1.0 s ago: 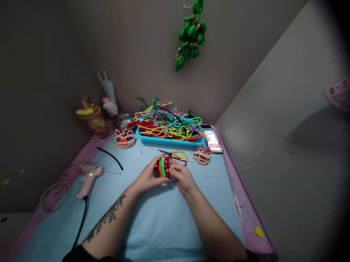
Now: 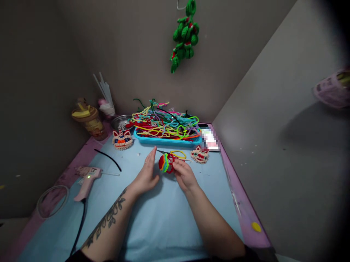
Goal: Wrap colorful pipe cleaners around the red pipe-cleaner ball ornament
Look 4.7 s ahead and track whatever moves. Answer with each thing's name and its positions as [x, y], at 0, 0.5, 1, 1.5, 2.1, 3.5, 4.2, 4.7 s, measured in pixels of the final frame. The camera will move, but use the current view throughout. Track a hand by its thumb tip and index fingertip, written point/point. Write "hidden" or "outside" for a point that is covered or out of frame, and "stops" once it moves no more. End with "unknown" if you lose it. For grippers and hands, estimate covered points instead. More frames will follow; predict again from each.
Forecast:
red pipe-cleaner ball ornament with colored stripes: [166, 163] [172, 155] [160, 157] [166, 161] [166, 160] [159, 154] [153, 150] [154, 149]
left hand: [158, 174]/[156, 150] [163, 164]/[160, 158] [160, 162]/[152, 152] [163, 164]/[158, 154] [166, 165]/[157, 154] [153, 158]/[152, 150] [148, 154]/[146, 147] [149, 152]/[149, 145]
right hand: [172, 163]/[173, 166] [177, 160]/[176, 157] [166, 164]/[166, 163] [175, 159]/[173, 153] [172, 161]/[175, 155] [174, 148]/[173, 151] [155, 127]/[152, 125] [169, 108]/[165, 108]

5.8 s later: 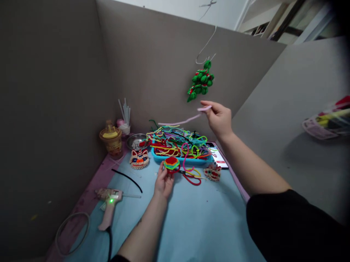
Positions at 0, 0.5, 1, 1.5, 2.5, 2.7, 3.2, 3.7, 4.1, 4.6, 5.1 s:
red pipe-cleaner ball ornament with colored stripes: [172, 164] [172, 169] [184, 176] [186, 177] [188, 177] [189, 177] stops
light pink pipe cleaner: [187, 120] [203, 164] [197, 183] [200, 184] [205, 182] [205, 182] [204, 181] [204, 180] [204, 180] [201, 178] [196, 182]
left hand: [167, 169]/[163, 162] [170, 172]/[164, 163] [186, 183]/[178, 171] [189, 184]/[179, 174] [192, 186]/[184, 176] [191, 186]/[183, 176] [190, 184]/[181, 174] [189, 184]/[182, 174] [192, 186]/[182, 174] stops
right hand: [204, 107]/[200, 104] [216, 170]/[213, 169] [197, 187]/[198, 185] [195, 189]/[194, 188] [197, 188]/[196, 192] [197, 187]/[196, 191] [193, 187]/[192, 185] [191, 186]/[188, 185] [193, 186]/[191, 187] stops

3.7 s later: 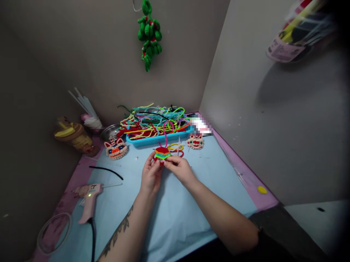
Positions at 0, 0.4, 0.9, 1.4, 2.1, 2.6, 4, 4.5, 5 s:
light pink pipe cleaner: [177, 153] [177, 153] [174, 151] [169, 157] [167, 155] [167, 156] [165, 157] [166, 159] [164, 160]
magenta pipe cleaner: [165, 127] [165, 127] [165, 127] [165, 127] [165, 127] [165, 127] [160, 141] stops
right hand: [164, 162]/[162, 162] [166, 162]/[165, 162] [167, 160]/[168, 165] [167, 160]/[167, 163] [169, 158]/[168, 162] [170, 157]/[168, 162] [166, 160]/[165, 159] [166, 160]/[166, 162] [166, 161]/[166, 163]

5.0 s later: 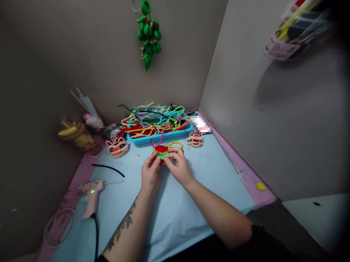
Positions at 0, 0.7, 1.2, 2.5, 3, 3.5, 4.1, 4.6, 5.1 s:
red pipe-cleaner ball ornament with colored stripes: [161, 153] [161, 152] [163, 152] [167, 167] [166, 166] [159, 157] [162, 158] stops
light pink pipe cleaner: [164, 157] [163, 156] [165, 158] [170, 163] [168, 162] [159, 145] [153, 148] [154, 144] [152, 144]
magenta pipe cleaner: [161, 140] [167, 137] [173, 133] [174, 141] [173, 141] [168, 140] [164, 142] [161, 144] [158, 146]
left hand: [161, 158]/[157, 153] [158, 157]/[153, 154] [160, 157]/[155, 152] [168, 172]/[167, 155] [170, 169]/[167, 156] [163, 161]/[156, 151] [163, 161]/[163, 161] [161, 158]/[163, 160] [158, 157]/[161, 160]
right hand: [166, 159]/[166, 160] [169, 155]/[169, 157] [169, 155]/[168, 157] [171, 163]/[171, 166] [169, 162]/[168, 162] [168, 160]/[164, 160] [168, 160]/[165, 161] [169, 159]/[165, 160] [170, 158]/[168, 156]

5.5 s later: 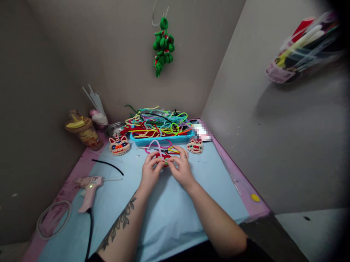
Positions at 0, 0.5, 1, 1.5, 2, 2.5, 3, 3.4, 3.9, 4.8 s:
light pink pipe cleaner: [157, 145] [159, 145] [158, 145] [151, 150] [150, 148] [148, 151] [153, 151] [152, 153] [152, 152] [153, 150]
left hand: [162, 161]/[165, 162] [163, 162]/[165, 164] [164, 163]/[164, 164] [158, 160]/[152, 155] [162, 162]/[163, 162] [157, 157]/[159, 161] [164, 161]/[165, 164] [163, 161]/[164, 163] [163, 161]/[163, 166] [165, 162]/[166, 163]

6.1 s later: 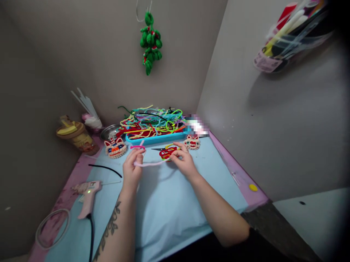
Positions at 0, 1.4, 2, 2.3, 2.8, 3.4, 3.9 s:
light pink pipe cleaner: [147, 164] [154, 170] [153, 167] [155, 170] [160, 164] [170, 160] [171, 163]
magenta pipe cleaner: [138, 147] [149, 165] [156, 159] [156, 159] [156, 159] hidden hidden
left hand: [142, 155]/[145, 152] [160, 159]/[160, 157] [146, 156]/[147, 152] [153, 158]/[152, 158] [156, 159]/[154, 159] [158, 160]/[155, 159] [159, 162]/[160, 163]
right hand: [171, 155]/[171, 158] [167, 158]/[167, 160] [169, 156]/[169, 158] [167, 159]/[166, 160] [168, 158]/[167, 160] [167, 158]/[167, 160] [164, 161]/[165, 163]

